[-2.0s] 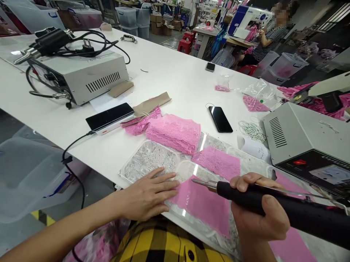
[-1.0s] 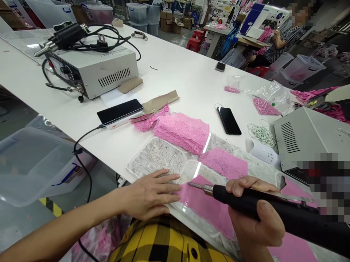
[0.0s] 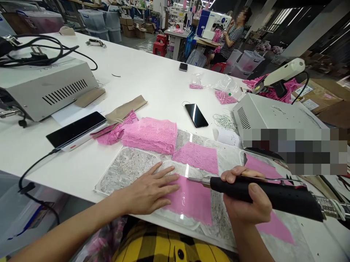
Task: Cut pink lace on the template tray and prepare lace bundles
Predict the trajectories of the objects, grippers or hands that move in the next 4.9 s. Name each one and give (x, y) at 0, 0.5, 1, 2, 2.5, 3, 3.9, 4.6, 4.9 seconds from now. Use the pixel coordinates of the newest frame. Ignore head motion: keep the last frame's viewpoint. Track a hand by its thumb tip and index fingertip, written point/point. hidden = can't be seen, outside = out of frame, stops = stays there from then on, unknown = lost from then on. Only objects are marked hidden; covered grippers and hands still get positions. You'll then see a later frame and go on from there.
black handheld ultrasonic tool: (265, 195) (257, 191) (276, 198) (306, 207) (328, 220) (334, 218) (323, 212) (328, 214) (335, 218)
left hand: (169, 203)/(181, 187) (169, 203)/(180, 187) (167, 199)/(178, 186) (167, 194)/(180, 183) (218, 211)/(216, 198) (214, 217)/(218, 197) stops
right hand: (251, 186)/(246, 177) (242, 181)/(239, 176) (263, 189)/(257, 180) (288, 196)/(282, 186) (307, 207)/(302, 196) (310, 204)/(306, 194) (300, 199)/(297, 190) (305, 200)/(300, 192) (312, 207)/(303, 198)

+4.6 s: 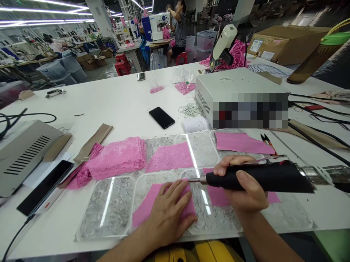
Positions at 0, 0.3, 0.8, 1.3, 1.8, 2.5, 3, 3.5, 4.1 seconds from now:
black handheld ultrasonic tool: (256, 178) (260, 180) (256, 179) (275, 194) (269, 209) (298, 199) (295, 174) (281, 169) (285, 169)
left hand: (196, 216)/(193, 194) (196, 217)/(193, 195) (196, 216)/(193, 195) (198, 220)/(191, 193) (199, 222)/(192, 193) (200, 220)/(193, 194) (214, 195)/(215, 186) stops
right hand: (238, 172)/(234, 165) (243, 177)/(236, 170) (237, 177)/(232, 171) (258, 191)/(249, 181) (255, 204)/(244, 191) (284, 192)/(273, 181) (271, 164)/(265, 159) (259, 161)/(255, 155) (267, 163)/(263, 157)

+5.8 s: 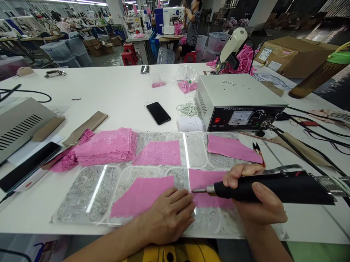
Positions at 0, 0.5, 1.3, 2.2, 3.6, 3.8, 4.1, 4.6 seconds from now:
black handheld ultrasonic tool: (271, 188) (270, 188) (291, 188) (308, 192) (335, 198) (335, 195) outside outside
left hand: (194, 218)/(197, 207) (194, 217)/(197, 207) (193, 192)/(196, 179) (191, 192)/(194, 179) (188, 190)/(194, 177) stops
right hand: (254, 183)/(246, 177) (252, 184)/(246, 180) (268, 177)/(267, 171) (286, 181)/(283, 175) (310, 186)/(307, 181) (310, 185)/(307, 178) (348, 207)/(339, 196) (330, 199)/(325, 192)

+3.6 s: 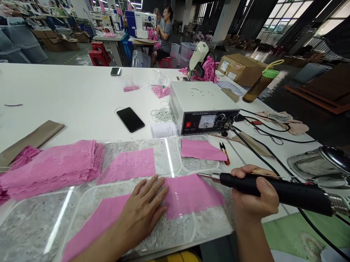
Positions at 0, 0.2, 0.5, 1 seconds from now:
black handheld ultrasonic tool: (273, 189) (273, 187) (292, 203) (290, 200)
right hand: (257, 182)/(256, 177) (258, 181)/(255, 175) (281, 196)/(276, 187) (271, 191)/(268, 185)

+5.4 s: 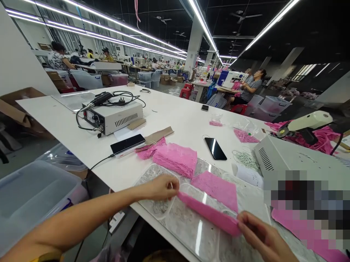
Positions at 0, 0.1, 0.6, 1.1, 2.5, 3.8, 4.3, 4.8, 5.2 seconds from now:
pink lined lace piece: (209, 213) (210, 195) (175, 153) hidden hidden hidden hidden hidden hidden
pink lace piece: (218, 189) (218, 189) (218, 189) (216, 185) (224, 208) (259, 237) (268, 248) (257, 242) (257, 241)
left hand: (176, 194)/(176, 195) (180, 175)/(178, 175) (161, 149)/(160, 149) (192, 183)/(193, 187) (194, 197)/(190, 199) (193, 207)/(197, 206) (200, 214)/(210, 210) (193, 213)/(208, 207) (191, 210)/(206, 205)
right hand: (238, 216)/(242, 228) (235, 199)/(240, 211) (199, 162)/(198, 163) (222, 198)/(221, 200) (199, 197)/(202, 205) outside outside outside outside

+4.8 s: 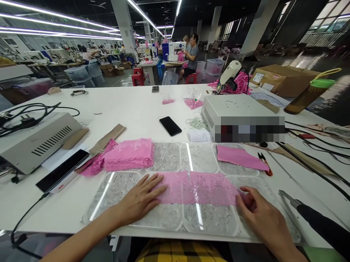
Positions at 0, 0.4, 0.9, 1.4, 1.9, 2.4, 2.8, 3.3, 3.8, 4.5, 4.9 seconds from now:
pink lace piece: (209, 188) (208, 188) (228, 191) (213, 195) (176, 215) (159, 221) (152, 220) (165, 205) (169, 187) (170, 203) (172, 202)
pink lace piece: (168, 187) (168, 187) (168, 187) (168, 187) (154, 195) (170, 195) (175, 192) (231, 192) (235, 197) stops
left hand: (156, 201)/(167, 187) (154, 199)/(165, 187) (156, 199)/(166, 187) (196, 201)/(201, 188) (174, 205)/(177, 214) (157, 214)/(160, 217) (152, 218)/(157, 215) (168, 205)/(161, 208) (172, 190)/(172, 185) (151, 206)/(152, 184) (149, 206)/(149, 209)
right hand: (237, 196)/(241, 191) (242, 194)/(244, 197) (257, 191)/(258, 195) (214, 183)/(217, 189) (154, 182)/(150, 188) (148, 182)/(145, 184) (161, 177)/(162, 180) (261, 194)/(260, 192) (177, 194)/(176, 180) (189, 202)/(182, 191) (185, 183)/(183, 182)

